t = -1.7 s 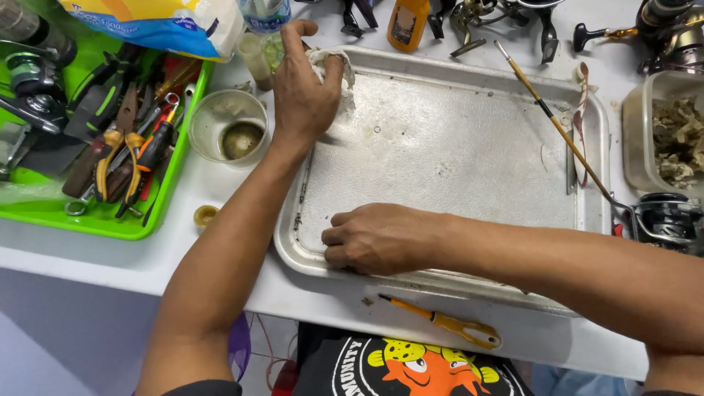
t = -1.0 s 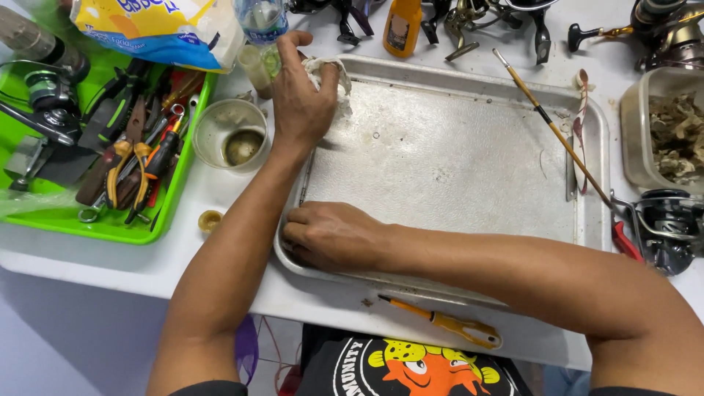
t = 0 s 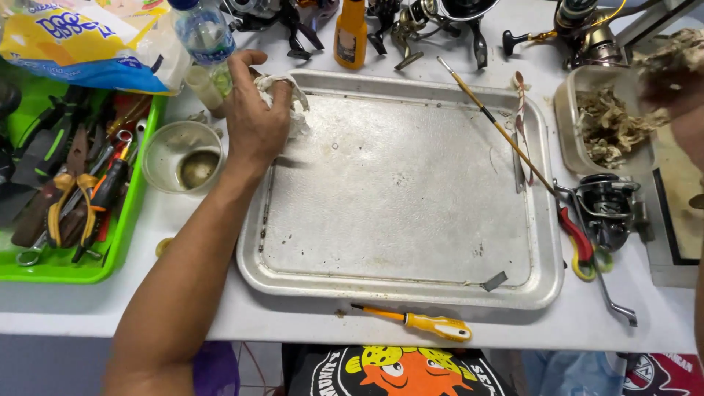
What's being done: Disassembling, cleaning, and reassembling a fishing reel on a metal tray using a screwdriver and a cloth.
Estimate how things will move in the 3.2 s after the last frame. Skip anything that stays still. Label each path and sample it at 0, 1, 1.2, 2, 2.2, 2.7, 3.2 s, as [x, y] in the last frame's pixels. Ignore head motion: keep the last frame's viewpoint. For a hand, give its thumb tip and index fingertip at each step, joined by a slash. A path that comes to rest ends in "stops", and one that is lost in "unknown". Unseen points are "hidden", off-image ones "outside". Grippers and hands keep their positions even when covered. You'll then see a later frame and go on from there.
crumpled white tissue: [288, 103] [300, 115] [294, 116] stops
small dirty brown tissue wad: [669, 64] [508, 158] [445, 176] [320, 177] [322, 208] [340, 224] [360, 240]
left hand: [281, 76]/[263, 58] [298, 92]/[296, 87] [293, 98]/[292, 87] [278, 91]/[275, 81] [274, 89]/[272, 81] [278, 91]/[274, 81] [282, 93]/[276, 83]
right hand: [674, 49]/[646, 61] [509, 162]/[514, 151] [450, 181]/[450, 168] [332, 189]/[326, 179] [334, 210]/[324, 201] [304, 237]/[293, 231] [366, 239]/[358, 241]

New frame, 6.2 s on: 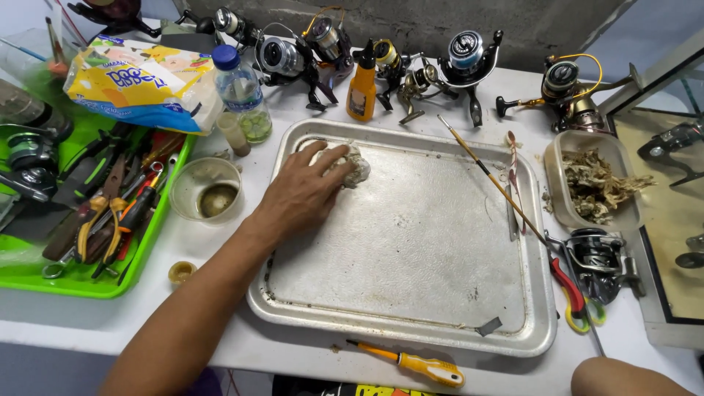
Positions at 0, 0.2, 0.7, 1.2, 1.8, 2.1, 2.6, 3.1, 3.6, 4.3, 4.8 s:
green and black spinning reel: [31, 167] [31, 167] [31, 167] [31, 167] [31, 167] [37, 171] outside [395, 228] [391, 245] [389, 255] [386, 251]
crumpled white tissue: [351, 166] [347, 161] [329, 167] [327, 181] stops
left hand: [336, 184]/[350, 167] [352, 198]/[356, 169] [321, 172]/[328, 167] [235, 132]/[232, 96] outside outside outside [371, 189]/[396, 197] [388, 227]/[378, 237] [374, 214]/[390, 229] [370, 220]/[383, 225]

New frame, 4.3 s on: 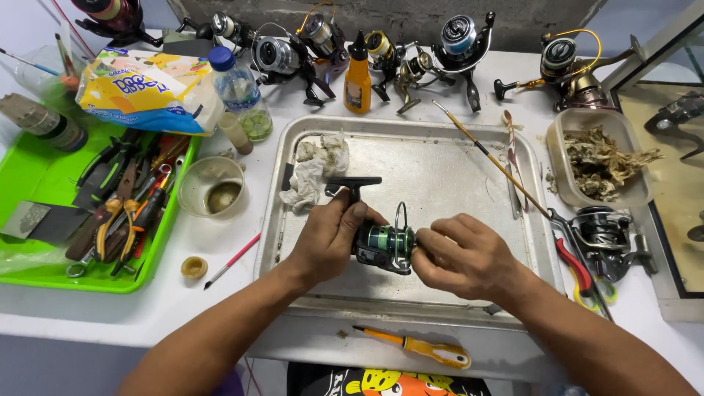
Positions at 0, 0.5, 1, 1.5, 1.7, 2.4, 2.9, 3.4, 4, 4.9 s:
green and black spinning reel: [381, 242] [377, 239] [375, 233] [369, 235] [366, 223] [366, 232] [377, 244] [378, 240] [376, 244] [380, 248]
left hand: [362, 202]/[381, 217] [359, 208]/[373, 213] [361, 206]/[364, 214] [342, 190]/[365, 212] [338, 186]/[358, 206] [347, 188]/[361, 215] [367, 213]/[369, 227] [365, 212]/[361, 223] [357, 205]/[370, 222] [359, 233]/[360, 233]
right hand: [415, 245]/[410, 252] [414, 244]/[408, 232] [398, 281]/[400, 228] [413, 242]/[414, 217] [403, 262]/[412, 243] [409, 249]/[411, 219] [428, 214]/[422, 197] [414, 239]/[404, 219] [416, 250]/[409, 236] [420, 256]/[416, 242]

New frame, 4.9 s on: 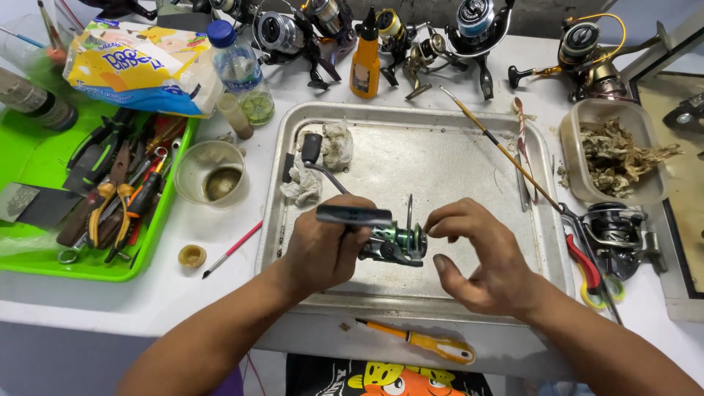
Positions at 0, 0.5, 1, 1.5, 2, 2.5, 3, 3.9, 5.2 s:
green and black spinning reel: [389, 242] [393, 255] [396, 260] [396, 261] [396, 258] [381, 236] [388, 242] [381, 215] [446, 185]
left hand: [368, 226]/[368, 226] [386, 246]/[379, 243] [390, 259]/[380, 246] [386, 257]/[379, 245] [384, 248]/[376, 242] [354, 201]/[364, 212] [375, 220]/[371, 227] [383, 229]/[369, 218] [420, 257]/[439, 239]
right hand: [431, 251]/[427, 236] [421, 273]/[416, 273] [421, 283]/[421, 283] [424, 283]/[425, 281] [425, 279]/[424, 275] [415, 252]/[417, 221] [421, 246]/[420, 250] [433, 248]/[420, 245] [492, 212]/[466, 235]

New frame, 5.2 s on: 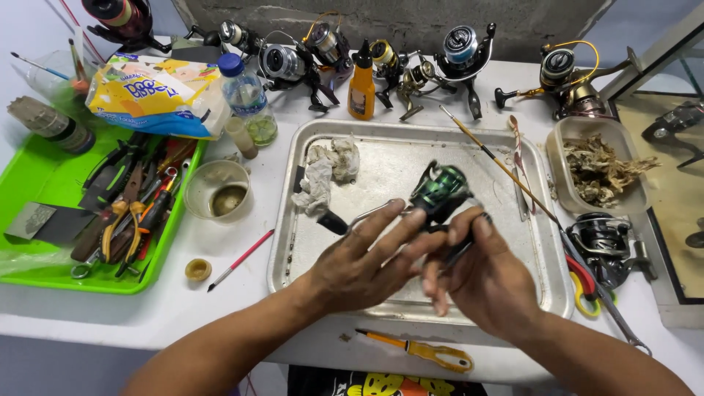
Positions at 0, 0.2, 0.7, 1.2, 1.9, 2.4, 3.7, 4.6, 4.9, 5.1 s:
green and black spinning reel: [437, 198] [482, 168] [434, 191] [416, 204] [410, 219] [421, 208] [444, 180] [435, 189] [436, 190] [427, 190]
left hand: [415, 266]/[432, 249] [413, 269]/[413, 254] [418, 278]/[407, 264] [408, 267]/[402, 253] [391, 241]/[405, 236] [397, 243]/[399, 236] [377, 238]/[372, 234] [385, 245]/[381, 239] [373, 241]/[374, 233] [333, 189]/[326, 162]
right hand: [479, 221]/[456, 243] [527, 179]/[517, 213] [496, 199]/[486, 232] [476, 211]/[473, 247] [511, 233]/[505, 281] [522, 240]/[506, 284] [512, 199]/[498, 246] [482, 211]/[473, 257] [480, 214]/[472, 259] [503, 211]/[490, 261]

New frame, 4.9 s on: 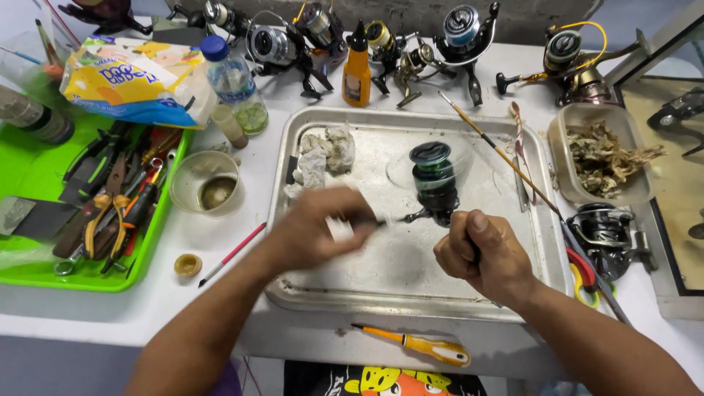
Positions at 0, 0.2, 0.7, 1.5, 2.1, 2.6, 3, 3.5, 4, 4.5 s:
green and black spinning reel: [436, 185] [426, 185] [430, 189] [406, 213] [380, 218] [383, 230] [386, 236] [385, 237] [385, 236] [366, 190]
left hand: [369, 238]/[370, 229] [327, 183]/[320, 155] [331, 171]/[321, 152] [305, 207]/[382, 172] [386, 258]/[386, 191] [389, 247]/[393, 199] [391, 257]/[398, 203] [392, 260]/[397, 199] [393, 258]/[397, 200] [380, 218]/[355, 169]
right hand: [482, 210]/[473, 257] [506, 208]/[492, 259] [524, 209]/[507, 265] [508, 239]/[499, 290] [456, 243]/[438, 267] [433, 243]/[428, 219] [438, 227]/[434, 222] [433, 223]/[426, 233] [434, 218]/[433, 224] [400, 247]/[404, 221]

